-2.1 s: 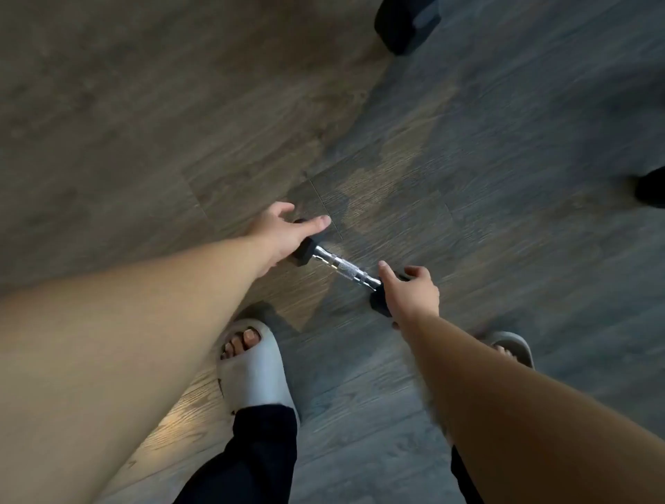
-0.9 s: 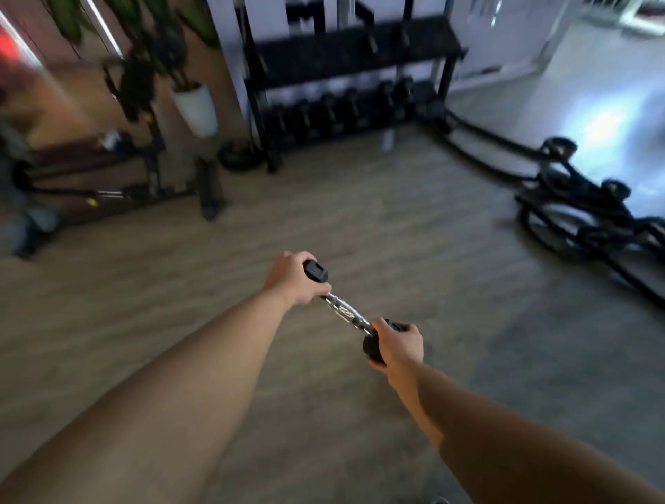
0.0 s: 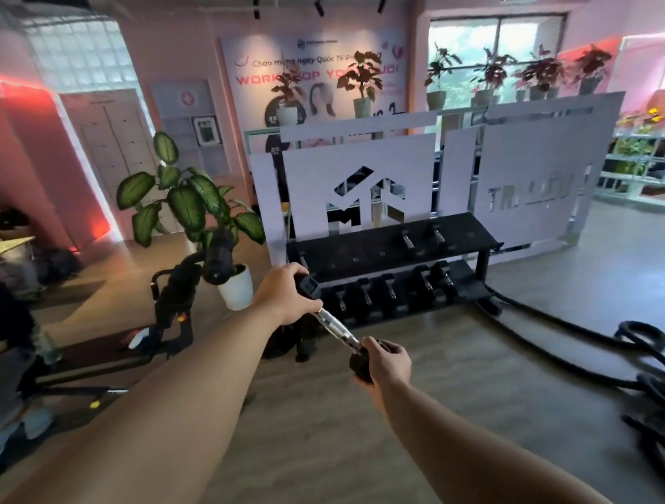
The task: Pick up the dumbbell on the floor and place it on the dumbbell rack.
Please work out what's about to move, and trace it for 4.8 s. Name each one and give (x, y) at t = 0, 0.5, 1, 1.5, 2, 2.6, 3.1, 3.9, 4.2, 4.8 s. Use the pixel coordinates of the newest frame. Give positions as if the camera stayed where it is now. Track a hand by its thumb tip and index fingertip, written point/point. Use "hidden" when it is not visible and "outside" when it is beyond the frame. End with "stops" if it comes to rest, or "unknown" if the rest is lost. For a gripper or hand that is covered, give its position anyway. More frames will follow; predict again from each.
small black hex dumbbell: (337, 327) (330, 280) (323, 250) (323, 243) (325, 246) (329, 261) stops
left hand: (322, 300)/(308, 273) (320, 258)/(313, 244) (313, 234)/(305, 226) (316, 229)/(313, 222) (322, 232)/(320, 224) (326, 246)/(329, 240) (323, 250)/(327, 246) (299, 260)/(306, 254) (299, 259)/(306, 254) (304, 249)/(311, 244)
right hand: (356, 339)/(368, 342) (341, 284)/(350, 288) (334, 247)/(341, 249) (330, 241)/(337, 245) (332, 244)/(337, 250) (334, 259)/(339, 266) (327, 262)/(330, 263) (306, 268)/(316, 278) (306, 270)/(316, 278) (309, 263)/(320, 271)

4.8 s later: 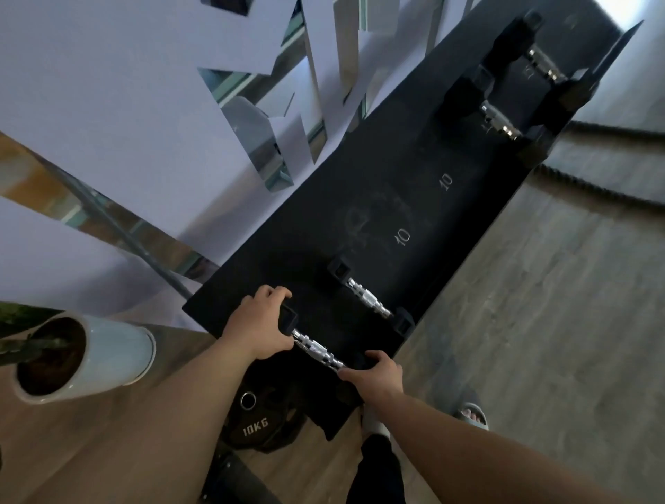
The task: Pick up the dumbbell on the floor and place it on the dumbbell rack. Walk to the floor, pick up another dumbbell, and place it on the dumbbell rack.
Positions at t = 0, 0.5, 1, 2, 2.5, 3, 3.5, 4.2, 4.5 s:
black hex dumbbell: (317, 350) (381, 253) (435, 189) (464, 173) (464, 180) (464, 180) hidden hidden hidden
left hand: (295, 338)/(292, 291) (361, 240)/(354, 193) (422, 170)/(417, 133) (444, 151)/(442, 130) (491, 119)/(479, 109) outside outside unknown
right hand: (339, 368)/(367, 351) (399, 275)/(426, 267) (453, 206)/(474, 205) (496, 192)/(509, 193) (602, 153)/(613, 152) outside unknown

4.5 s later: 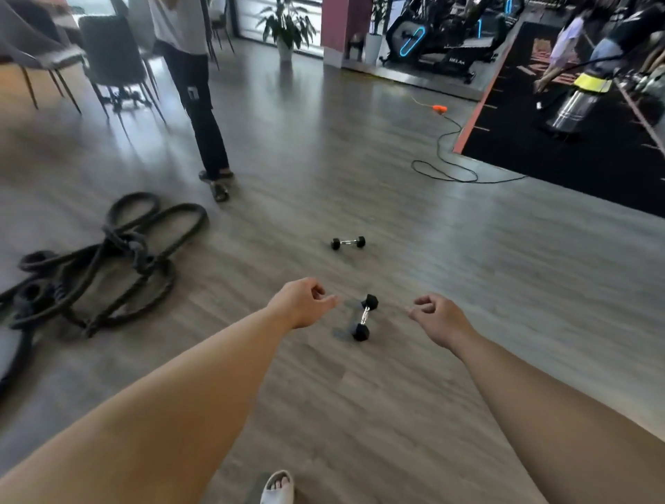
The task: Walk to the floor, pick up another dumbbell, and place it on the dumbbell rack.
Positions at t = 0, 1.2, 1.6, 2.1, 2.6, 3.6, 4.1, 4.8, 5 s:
black hex dumbbell: (365, 317) (365, 317) (365, 317) (365, 317) (365, 317) (327, 317) (293, 387) outside outside
left hand: (340, 297)/(324, 300) (378, 236)/(370, 247) (363, 257)/(361, 266) (352, 306)/(350, 315) (361, 322)/(352, 332) (321, 331)/(296, 351) (284, 424)/(250, 452) outside unknown
right hand: (405, 309)/(414, 307) (401, 232)/(403, 231) (377, 246)/(378, 247) (361, 290)/(362, 288) (363, 307)/(362, 303) (329, 298)/(322, 295) (291, 362)/(277, 354) outside outside

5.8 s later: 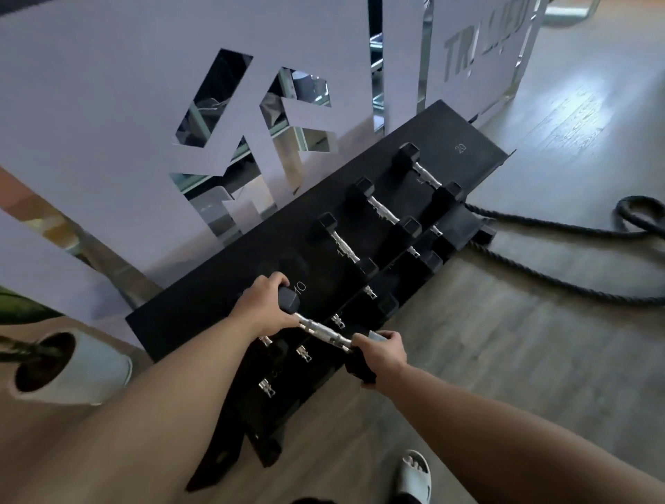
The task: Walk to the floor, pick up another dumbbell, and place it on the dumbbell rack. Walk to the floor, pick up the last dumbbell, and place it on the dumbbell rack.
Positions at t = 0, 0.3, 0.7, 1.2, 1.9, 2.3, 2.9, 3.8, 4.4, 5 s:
black hex dumbbell: (324, 333) (304, 298) (293, 271) (297, 278) (291, 284) (293, 285) (294, 279) hidden hidden hidden
left hand: (299, 319)/(288, 284) (283, 284)/(280, 255) (282, 259)/(284, 237) (285, 269)/(286, 249) (283, 277)/(281, 252) (282, 278)/(283, 255) (284, 268)/(285, 250) (513, 268)/(505, 255) outside unknown
right hand: (352, 338)/(372, 334) (325, 303)/(351, 305) (309, 284)/(328, 291) (318, 294)/(332, 296) (302, 302)/(326, 305) (306, 301)/(332, 305) (312, 291)/(334, 296) (599, 322)/(622, 341) unknown

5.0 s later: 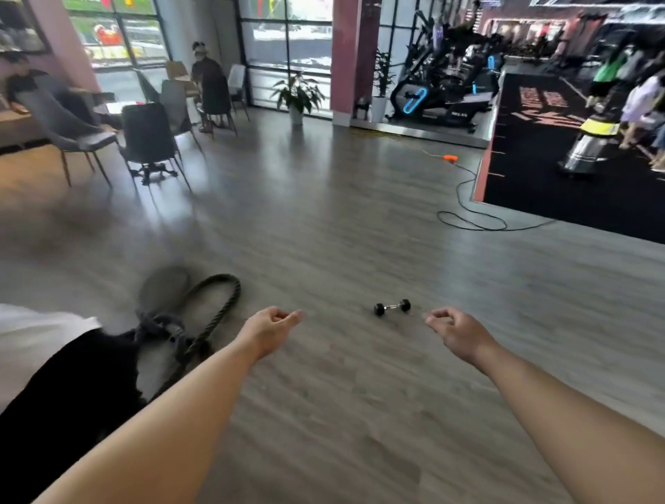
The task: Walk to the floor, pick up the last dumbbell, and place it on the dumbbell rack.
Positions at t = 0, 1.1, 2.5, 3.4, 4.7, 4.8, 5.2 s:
small black hex dumbbell: (392, 307) (392, 307) (392, 307) (385, 276) (427, 212) (463, 251) (637, 449)
left hand: (304, 311)/(293, 327) (406, 211)/(398, 220) (378, 271)/(373, 280) (377, 275)/(370, 278) (445, 221)/(447, 232) (483, 259)/(489, 278) outside
right hand: (422, 315)/(428, 320) (440, 214)/(444, 222) (400, 273)/(405, 278) (391, 273)/(393, 272) (425, 196)/(416, 199) (451, 225)/(440, 228) (585, 396)/(558, 399)

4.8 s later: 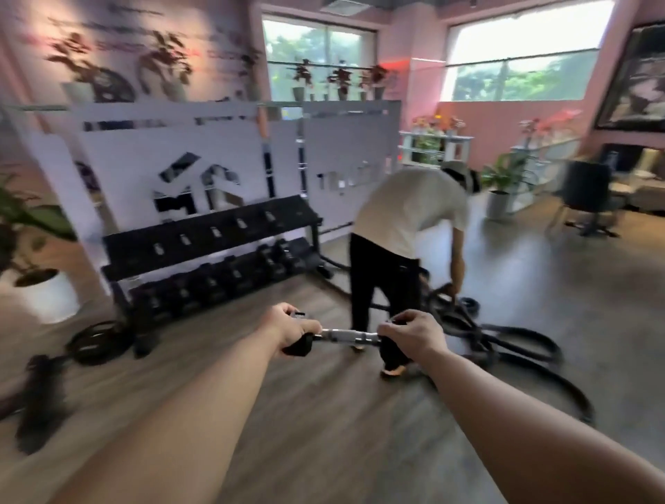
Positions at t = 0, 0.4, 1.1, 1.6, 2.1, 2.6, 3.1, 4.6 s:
small black hex dumbbell: (347, 337) (190, 307) (136, 262) (113, 239) (123, 228) (125, 231) (132, 247) (137, 249)
left hand: (323, 332)/(303, 321) (168, 298)/(152, 298) (119, 251)/(103, 258) (100, 229)/(92, 232) (113, 221)/(105, 220) (118, 224)/(117, 220) (129, 239)/(136, 235) (134, 243)/(139, 242)
right hand: (377, 327)/(386, 331) (218, 298)/(228, 299) (154, 250)/(162, 253) (129, 237)/(137, 239) (134, 225)/(142, 229) (133, 234)/(143, 235) (134, 253)/(145, 255) (148, 248)/(153, 250)

